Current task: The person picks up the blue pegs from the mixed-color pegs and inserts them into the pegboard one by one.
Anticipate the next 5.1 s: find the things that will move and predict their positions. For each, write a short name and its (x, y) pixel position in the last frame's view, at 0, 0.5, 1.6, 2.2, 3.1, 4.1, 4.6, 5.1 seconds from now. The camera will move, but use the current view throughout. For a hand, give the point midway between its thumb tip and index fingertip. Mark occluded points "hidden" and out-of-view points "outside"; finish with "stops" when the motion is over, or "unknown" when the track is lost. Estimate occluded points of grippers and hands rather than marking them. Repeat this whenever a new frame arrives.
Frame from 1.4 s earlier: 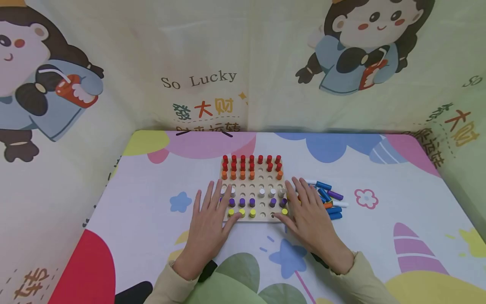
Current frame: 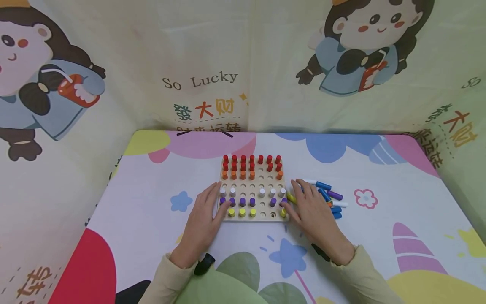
blue peg: hidden (301, 190) (301, 190) (301, 190) (301, 188) (301, 183) (301, 182) (298, 180)
right hand: (287, 195) (296, 188) (299, 196) (300, 195) (300, 194) (298, 188) (296, 187) (295, 184)

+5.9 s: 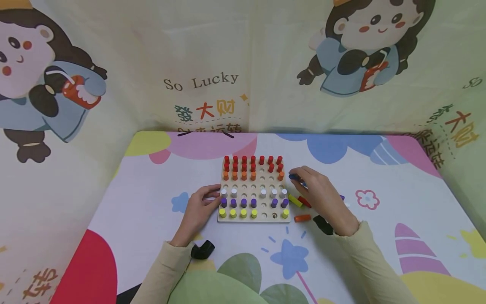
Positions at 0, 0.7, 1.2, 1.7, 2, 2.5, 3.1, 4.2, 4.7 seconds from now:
blue peg: (295, 177) (289, 175) (283, 174) (276, 173) (272, 172) (264, 173) (257, 174) (242, 177) (237, 178)
right hand: (290, 182) (286, 181) (280, 181) (272, 179) (268, 178) (261, 177) (254, 179) (239, 182) (234, 181)

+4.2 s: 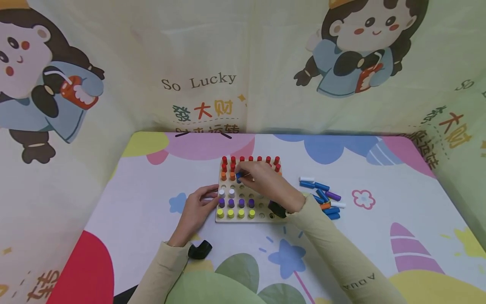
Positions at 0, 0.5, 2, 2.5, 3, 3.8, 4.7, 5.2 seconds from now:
blue peg: (239, 176) (234, 177) (224, 183) stops
right hand: (236, 180) (232, 180) (221, 187) (221, 188) (221, 189) (220, 188) (224, 187) (233, 188)

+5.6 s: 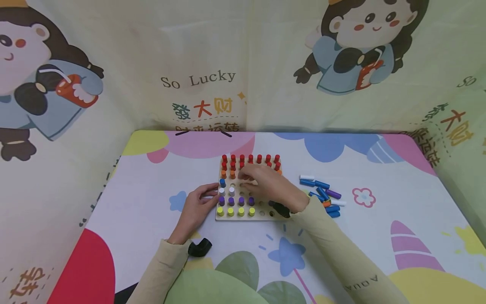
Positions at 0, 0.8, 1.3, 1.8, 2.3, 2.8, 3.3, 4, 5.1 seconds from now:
right hand: (240, 186) (251, 181) (260, 180) (272, 179) (282, 179) (292, 179) (300, 181) (304, 185) (303, 186)

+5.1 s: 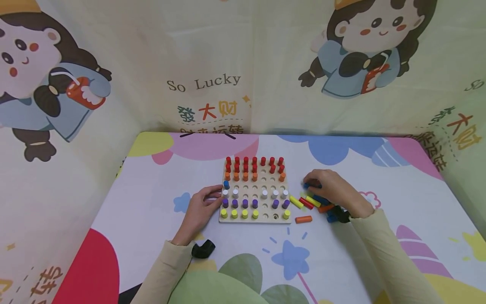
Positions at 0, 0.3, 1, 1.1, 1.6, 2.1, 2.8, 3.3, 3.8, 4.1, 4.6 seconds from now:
blue peg: (308, 185) (308, 184) (305, 180) (305, 179) (300, 178) (295, 176) (280, 175) (272, 176) (265, 177) (261, 177) (254, 178)
right hand: (307, 189) (307, 187) (305, 184) (303, 184) (299, 182) (293, 180) (279, 180) (272, 180) (264, 181) (260, 180) (253, 181)

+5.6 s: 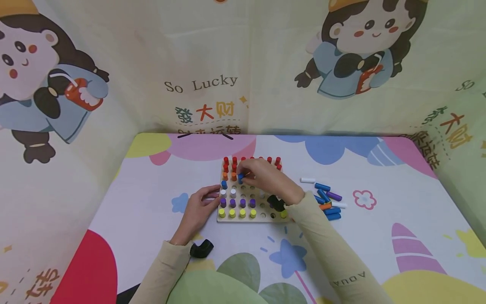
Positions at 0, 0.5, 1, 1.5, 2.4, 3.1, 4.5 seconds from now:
right hand: (239, 181) (235, 183) (232, 184) (230, 185) (230, 187) (232, 185) (251, 187)

